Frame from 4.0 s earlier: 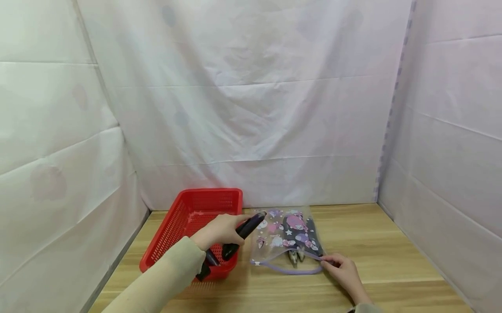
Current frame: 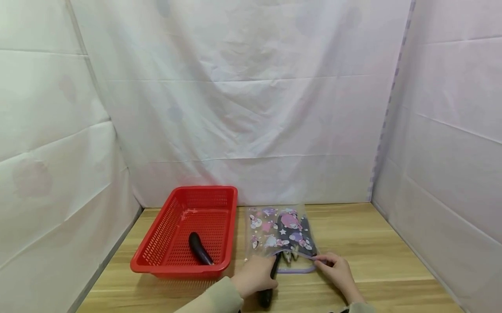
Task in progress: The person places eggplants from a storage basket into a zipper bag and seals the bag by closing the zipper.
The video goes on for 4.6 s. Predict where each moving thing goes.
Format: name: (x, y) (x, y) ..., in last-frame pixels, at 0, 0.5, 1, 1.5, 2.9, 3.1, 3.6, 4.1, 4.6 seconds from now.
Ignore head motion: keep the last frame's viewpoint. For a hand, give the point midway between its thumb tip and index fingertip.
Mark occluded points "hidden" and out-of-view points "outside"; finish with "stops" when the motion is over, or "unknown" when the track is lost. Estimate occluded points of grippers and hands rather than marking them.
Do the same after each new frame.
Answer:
dark purple eggplant: (271, 278) (274, 274) (276, 274) (276, 272) (280, 247) (281, 244) stops
left hand: (276, 275) (277, 274) (282, 274) (280, 297) (280, 264) (283, 261) (287, 260) (287, 270) (287, 272)

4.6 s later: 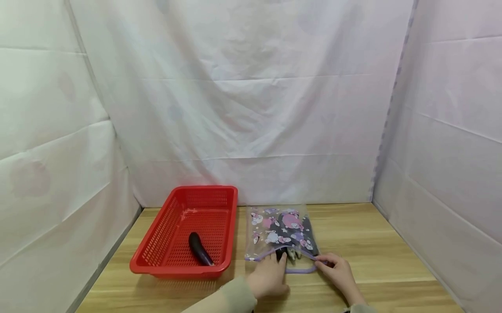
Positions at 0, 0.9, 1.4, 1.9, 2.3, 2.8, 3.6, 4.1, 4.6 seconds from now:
left hand: (287, 273) (283, 280) (263, 267) (238, 252) (217, 244) (202, 242) (198, 250) stops

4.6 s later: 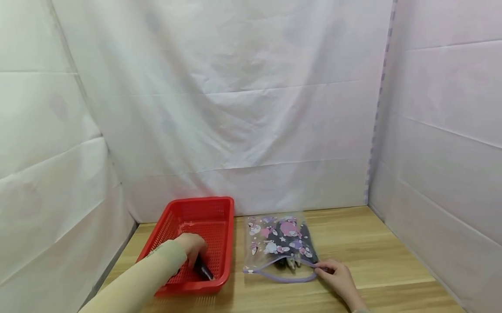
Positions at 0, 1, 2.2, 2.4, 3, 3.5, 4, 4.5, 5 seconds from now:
dark purple eggplant: (198, 264) (199, 248) (198, 244) (198, 240) (200, 220) (199, 217) (197, 213) (202, 217) (210, 222)
left hand: (194, 266) (191, 254) (196, 251) (197, 247) (197, 225) (196, 220) (193, 216) (198, 221) (207, 224)

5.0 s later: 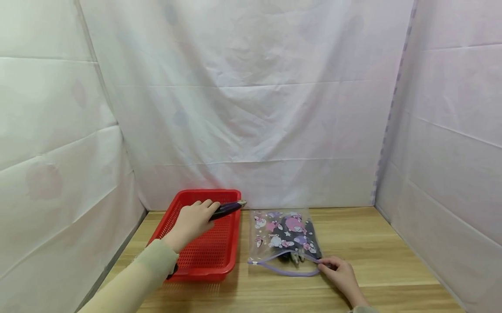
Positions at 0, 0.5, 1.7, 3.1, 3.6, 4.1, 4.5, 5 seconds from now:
dark purple eggplant: (219, 212) (227, 219) (248, 244) (264, 278) (266, 268) (268, 262) stops
left hand: (215, 216) (224, 223) (245, 249) (259, 291) (271, 282) (274, 279) (273, 274) (275, 277)

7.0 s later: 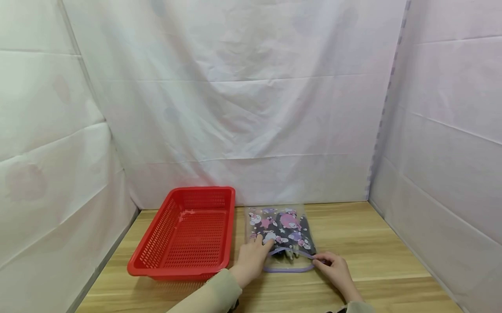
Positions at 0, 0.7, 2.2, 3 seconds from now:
left hand: (267, 252) (255, 260) (236, 250) (248, 261)
right hand: (314, 263) (314, 263) (254, 264) (253, 262)

